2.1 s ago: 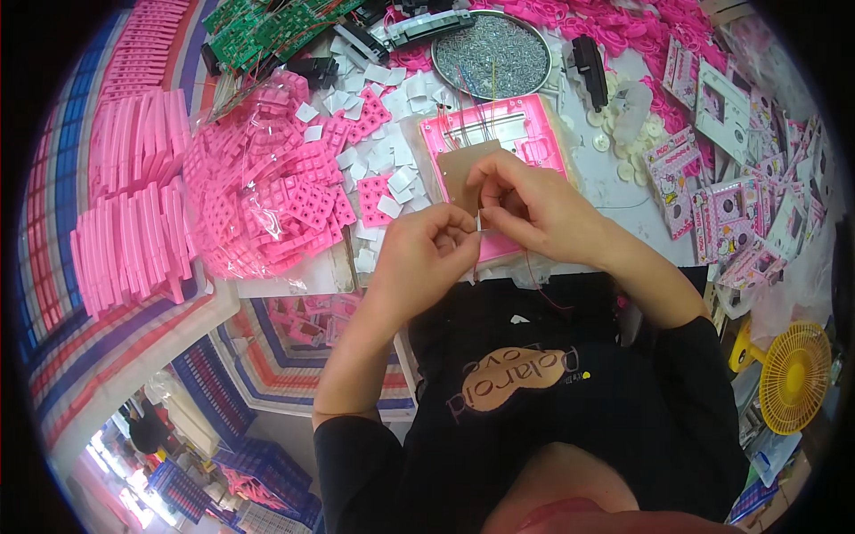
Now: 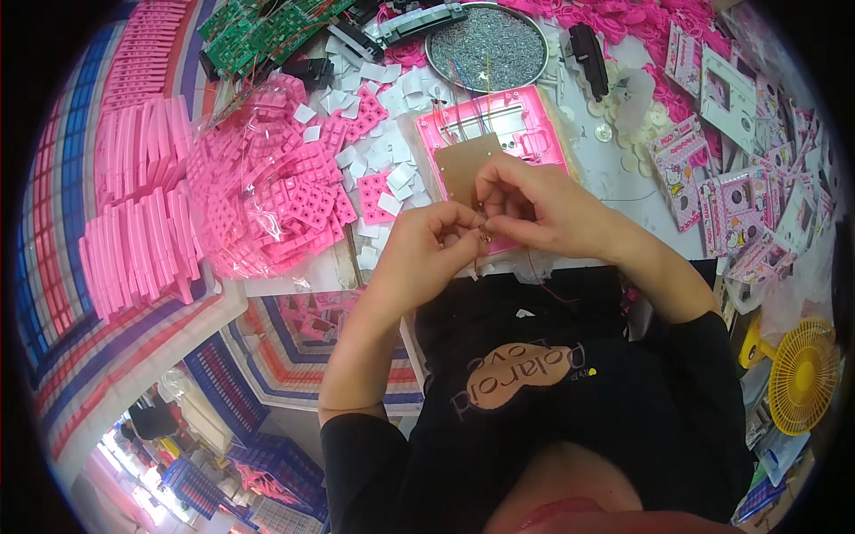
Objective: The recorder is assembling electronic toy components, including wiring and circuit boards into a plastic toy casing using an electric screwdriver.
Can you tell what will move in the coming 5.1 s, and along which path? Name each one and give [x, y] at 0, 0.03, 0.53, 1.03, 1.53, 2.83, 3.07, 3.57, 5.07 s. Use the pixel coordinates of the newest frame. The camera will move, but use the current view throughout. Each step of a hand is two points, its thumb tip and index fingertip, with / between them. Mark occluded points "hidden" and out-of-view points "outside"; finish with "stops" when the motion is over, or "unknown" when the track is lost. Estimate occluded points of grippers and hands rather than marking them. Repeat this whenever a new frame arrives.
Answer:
left hand: [476, 236]/[480, 230] [477, 236]/[480, 230] [480, 242]/[478, 232] [475, 239]/[476, 235] [482, 227]/[483, 224] [406, 207]/[421, 220] [419, 176]/[446, 184] [463, 233]/[464, 220] [469, 246]/[483, 223]
right hand: [495, 223]/[486, 199] [495, 224]/[486, 200] [497, 217]/[487, 195] [496, 220]/[489, 199] [508, 228]/[506, 215] [513, 239]/[496, 223] [501, 246]/[482, 224] [508, 247]/[493, 221] [574, 251]/[574, 242]

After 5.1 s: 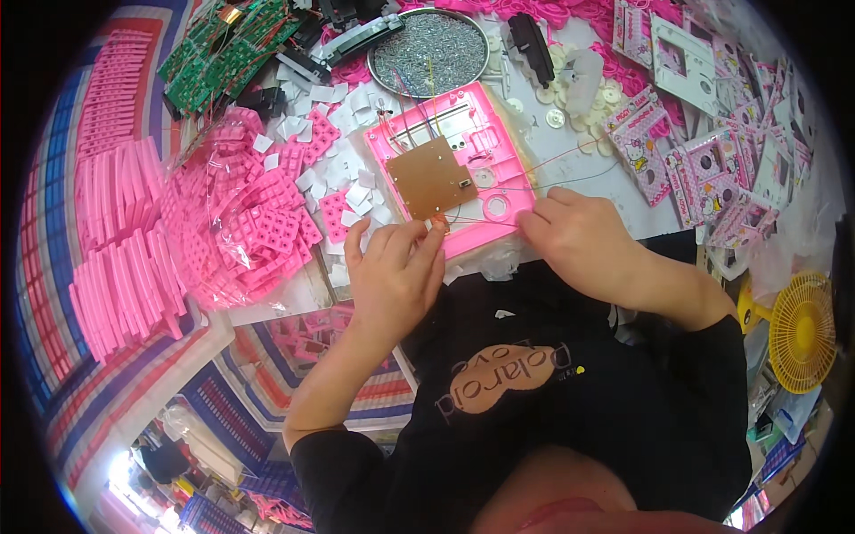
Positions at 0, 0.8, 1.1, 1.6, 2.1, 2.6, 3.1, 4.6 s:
bunch of thin multicolored wires: [412, 125] [412, 125] [412, 125] [411, 135] [407, 128] [430, 132] hidden [451, 131]
left hand: [435, 251]/[444, 226] [507, 262]/[518, 229] [509, 260]/[519, 225] [411, 123]/[394, 109] [411, 132]/[404, 121] [424, 140]/[416, 136] [461, 146]/[456, 138] [442, 131]/[438, 129]
right hand: [540, 242]/[539, 233] [557, 256]/[525, 213] [456, 126]/[475, 118] [446, 173]/[436, 161] [437, 99]/[408, 85] [470, 135]/[468, 128] [490, 159]/[486, 147] [487, 164]/[477, 155]

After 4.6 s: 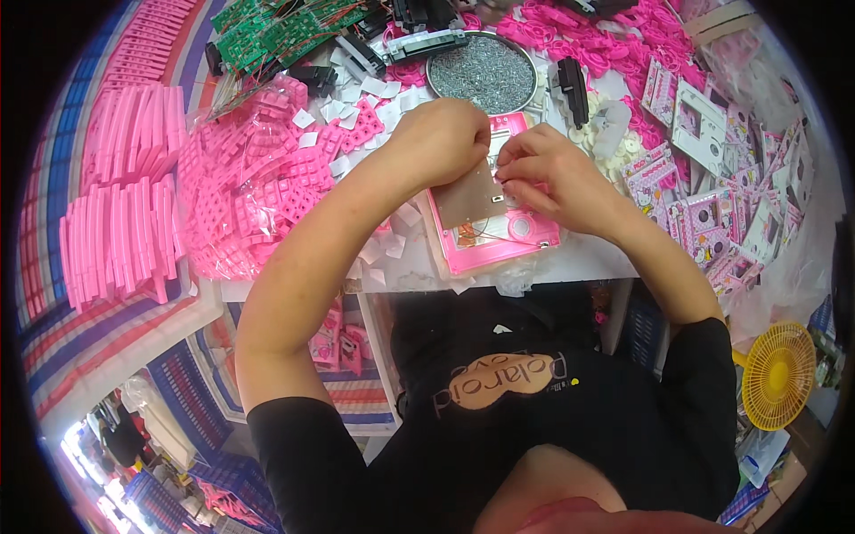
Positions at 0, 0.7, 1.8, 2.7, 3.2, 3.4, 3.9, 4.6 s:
bunch of thin multicolored wires: [485, 151] [427, 163] [439, 158] [445, 160] hidden hidden hidden hidden
black and gray roller mechanism: [572, 91] [572, 91] [572, 91] [478, 179] [476, 196] [474, 195] [473, 191] [471, 187]
left hand: [478, 148]/[474, 146] [418, 120]/[403, 121] [433, 156]/[433, 149] [438, 167]/[436, 164] [446, 196]/[450, 184] [447, 188]/[450, 179] [444, 180]/[442, 175] [445, 183]/[439, 171]
right hand: [516, 187]/[508, 177] [518, 189]/[513, 175] [510, 197]/[486, 169] [509, 201]/[489, 156] [503, 209]/[475, 176] [502, 209]/[470, 176] [501, 209]/[472, 172] [495, 205]/[473, 171]

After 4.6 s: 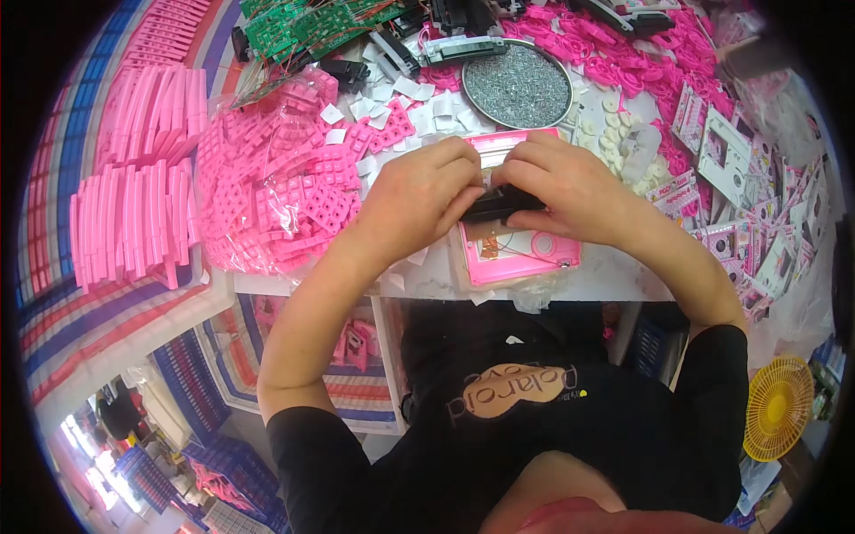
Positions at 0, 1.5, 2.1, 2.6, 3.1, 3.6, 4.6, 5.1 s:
gray electric screwdriver: [755, 57] [745, 40] [684, 71] [696, 233] [698, 228] [689, 168] [658, 271] [670, 243]
left hand: [474, 194]/[469, 182] [499, 87]/[486, 83] [519, 102]/[510, 94] [512, 236]/[512, 224] [512, 230]/[508, 219] [493, 239]/[483, 201] [497, 255]/[487, 209] [499, 254]/[489, 211]

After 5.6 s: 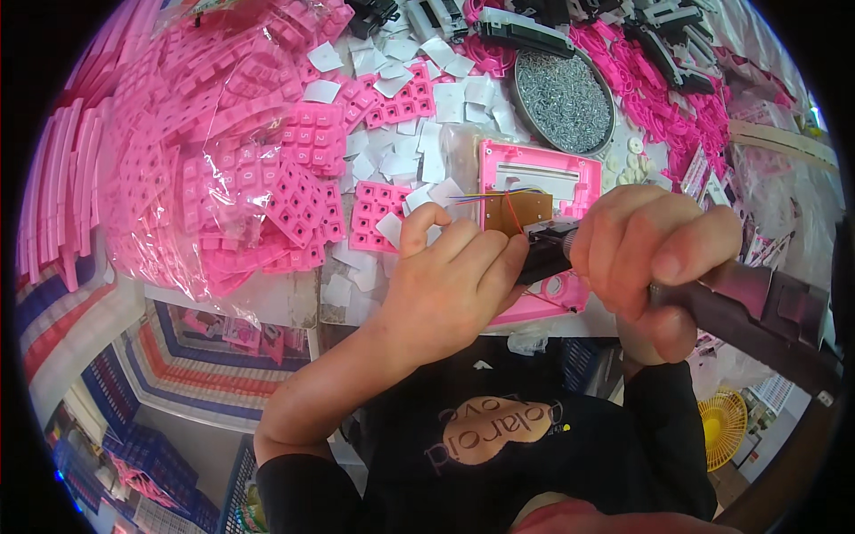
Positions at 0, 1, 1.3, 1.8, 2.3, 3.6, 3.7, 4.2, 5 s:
pink toy casing with brown circuit board: [534, 220] [534, 220] [534, 220] [534, 220] [534, 220] [534, 220] [534, 220] [519, 266] hidden
black and gray roller mechanism: [544, 252] [543, 208] [538, 168] [525, 167] [508, 163] [526, 166] [527, 166] [429, 204] hidden
gray electric screwdriver: [728, 304] [763, 103] [763, 103] [763, 103] [763, 103] [747, 165] [731, 166] [672, 35] [672, 35]
round pink plastic knob: hidden hidden hidden hidden hidden hidden hidden [659, 81] [550, 242]
left hand: [509, 287]/[518, 242] [505, 252]/[494, 174] [504, 241]/[510, 172] [516, 227]/[524, 168] [544, 96]/[523, 87] [539, 191]/[545, 164] [540, 193]/[544, 165] [463, 261]/[480, 221] [511, 304]/[537, 266]
right hand: [653, 348]/[668, 272] [571, 232]/[569, 188] [569, 146]/[559, 147] [558, 196]/[570, 172] [619, 180]/[617, 147] [690, 136]/[687, 139] [656, 136]/[663, 140] [674, 110]/[674, 83] [562, 273]/[563, 252]

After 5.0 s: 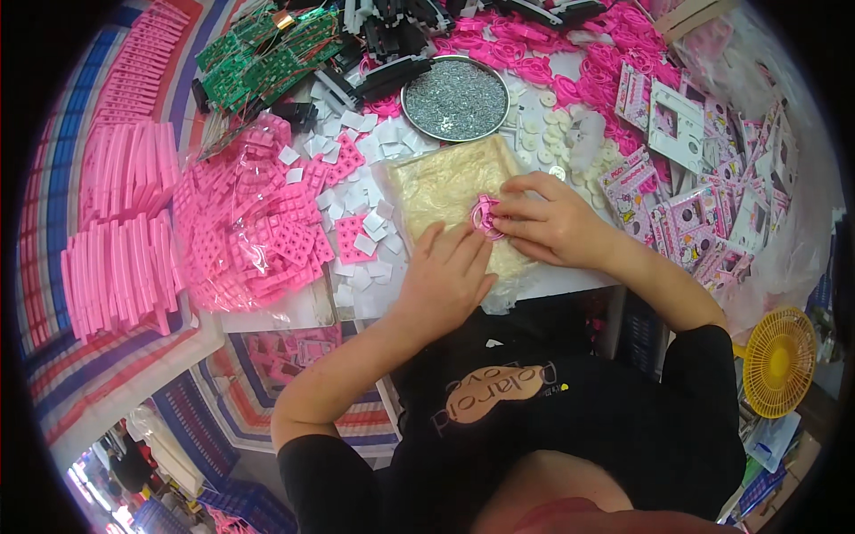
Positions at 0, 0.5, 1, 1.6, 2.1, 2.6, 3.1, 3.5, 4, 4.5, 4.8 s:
pink toy casing with keypad holes: hidden hidden [39, 270] [468, 249] [396, 203] [405, 179] [402, 211] [428, 193] [443, 197] [435, 198] [425, 199]
cartoon-printed faceplate with white back: [676, 127] [676, 127] [676, 127] [676, 127] [717, 107] [443, 250] [402, 315] [390, 247] [417, 244] [428, 247] [425, 248]
left hand: [486, 280]/[489, 240] [107, 196]/[68, 223] [38, 305]/[35, 309] [432, 253]/[372, 172] [358, 218]/[357, 191] [371, 248]/[377, 225] [327, 319]/[260, 290] [404, 270]/[281, 224] [418, 267]/[333, 201] [440, 258]/[351, 208] [437, 255]/[352, 205]
right hand: [521, 239]/[503, 221] [524, 251]/[505, 223] [504, 254]/[489, 235] [509, 257]/[466, 227] [745, 136]/[748, 120] [498, 227]/[475, 142] [457, 185]/[403, 197] [480, 201]/[429, 190] [472, 220]/[431, 208] [468, 211]/[426, 215] [448, 241]/[421, 206]

